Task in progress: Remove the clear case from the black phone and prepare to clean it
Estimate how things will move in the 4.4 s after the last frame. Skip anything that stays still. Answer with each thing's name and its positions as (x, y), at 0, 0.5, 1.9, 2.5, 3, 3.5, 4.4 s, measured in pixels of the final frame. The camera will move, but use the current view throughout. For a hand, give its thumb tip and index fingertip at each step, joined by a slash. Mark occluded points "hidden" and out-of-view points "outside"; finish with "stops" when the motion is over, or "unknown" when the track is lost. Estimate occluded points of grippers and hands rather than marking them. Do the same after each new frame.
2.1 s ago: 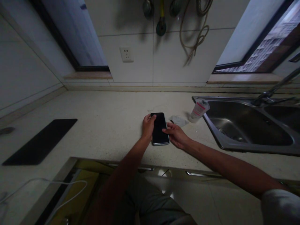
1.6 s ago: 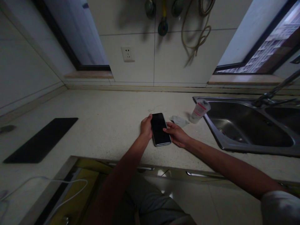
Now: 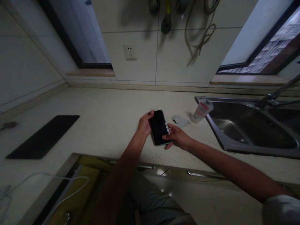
left hand: (155, 111)/(154, 112) (154, 109)/(153, 113) (152, 109)/(153, 112) (150, 106)/(155, 112) (152, 108)/(154, 112) (153, 107)/(157, 113) (155, 111)/(158, 111)
right hand: (163, 138)/(161, 128) (164, 137)/(162, 128) (162, 134)/(161, 131) (162, 135)/(162, 131) (162, 135)/(161, 132) (162, 137)/(161, 133) (162, 139)/(161, 135)

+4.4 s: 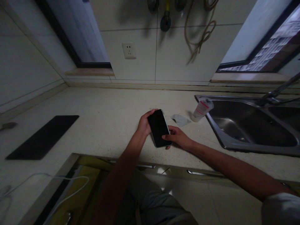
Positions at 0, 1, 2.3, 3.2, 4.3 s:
left hand: (155, 110)/(158, 110) (153, 107)/(161, 112) (163, 115)/(158, 114) (160, 113)/(156, 113) (168, 121)/(154, 110)

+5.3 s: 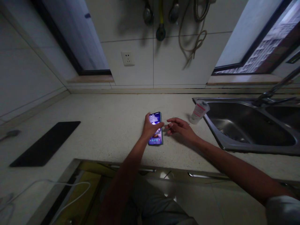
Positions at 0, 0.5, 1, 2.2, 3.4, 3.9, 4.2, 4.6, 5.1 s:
black smartphone: (155, 128) (153, 128) (152, 131) (139, 129) (139, 129) (144, 129) (149, 127) (157, 128) (157, 130)
teal phone case: (156, 129) (154, 130) (152, 132) (140, 130) hidden (145, 130) (149, 127) (156, 128) (157, 130)
left hand: (163, 123)/(151, 113) (159, 125)/(147, 112) (156, 127)/(147, 118) (162, 128)/(166, 128) (152, 123)/(152, 119) (149, 123)/(138, 118) (153, 116)/(145, 115) (158, 117)/(148, 115) (156, 117)/(148, 116)
right hand: (169, 124)/(168, 122) (170, 125)/(167, 122) (172, 127)/(168, 122) (168, 136)/(162, 135) (168, 136)/(165, 137) (167, 135)/(164, 137) (165, 137)/(160, 131) (165, 139)/(159, 131) (165, 142)/(162, 134)

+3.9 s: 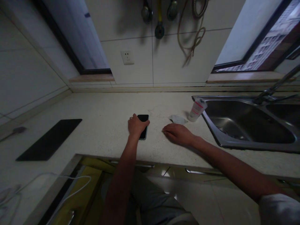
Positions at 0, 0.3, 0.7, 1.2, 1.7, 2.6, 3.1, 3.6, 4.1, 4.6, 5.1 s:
black smartphone: (142, 126) (147, 124) (153, 124) (153, 126) (153, 127) (155, 127) (154, 124) (157, 117) (158, 116) (151, 120) (155, 122)
teal phone case: (143, 128) (147, 124) (154, 125) (155, 127) (155, 128) (156, 127) (156, 124) (160, 117) (161, 116) (153, 117) (155, 118)
left hand: (148, 121)/(137, 116) (152, 114)/(144, 113) (156, 114)/(146, 113) (154, 115)/(146, 114) (153, 115)/(151, 119) (154, 114)/(151, 115) (157, 114)/(152, 113) (168, 127)/(153, 110) (168, 131)/(152, 110) (159, 126)/(158, 117) (161, 129)/(161, 122)
right hand: (165, 132)/(162, 134) (162, 134)/(158, 129) (162, 136)/(157, 128) (162, 139)/(160, 131) (164, 141)/(162, 145) (162, 142)/(158, 136) (161, 140)/(159, 134) (164, 131)/(163, 126) (164, 133)/(163, 126) (163, 132)/(159, 125) (165, 133)/(159, 126)

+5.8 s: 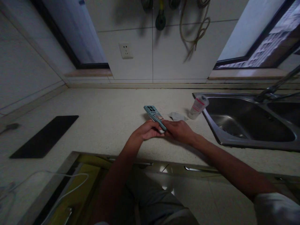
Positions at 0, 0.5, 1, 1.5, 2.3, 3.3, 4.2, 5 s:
black smartphone: (157, 122) (159, 122) (152, 108) (146, 112) (146, 116) (144, 118) (141, 120) (141, 120)
teal phone case: (155, 117) (162, 112) (168, 110) (167, 113) (164, 119) (161, 126) (160, 129) (160, 129)
left hand: (161, 131)/(164, 123) (158, 130)/(166, 124) (158, 115)/(153, 108) (150, 119)/(142, 110) (151, 122)/(140, 114) (149, 123)/(141, 117) (162, 130)/(163, 125) (154, 129)/(162, 125)
right hand: (164, 131)/(160, 128) (175, 122)/(168, 116) (178, 112)/(179, 111) (175, 115)/(176, 110) (170, 122)/(171, 115) (169, 127)/(166, 120) (176, 120)/(175, 110) (184, 125)/(181, 121)

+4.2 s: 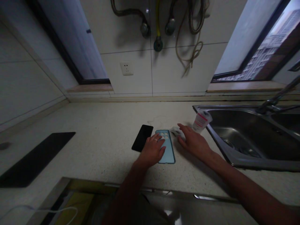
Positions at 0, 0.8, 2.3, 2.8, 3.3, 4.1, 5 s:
white cleaning wipe: (177, 132) (179, 135) (170, 132) (166, 132) (165, 133) (168, 141) (166, 141)
translucent tube with pink label: (201, 121) (201, 121) (201, 121) (201, 121) (197, 122) (183, 123) (177, 128)
left hand: (164, 148)/(165, 141) (155, 146)/(164, 141) (167, 128)/(173, 122) (164, 128)/(168, 122) (162, 127)/(169, 123) (176, 129)/(174, 128) (159, 122)/(165, 126)
right hand: (179, 136)/(178, 125) (188, 141)/(184, 135) unknown

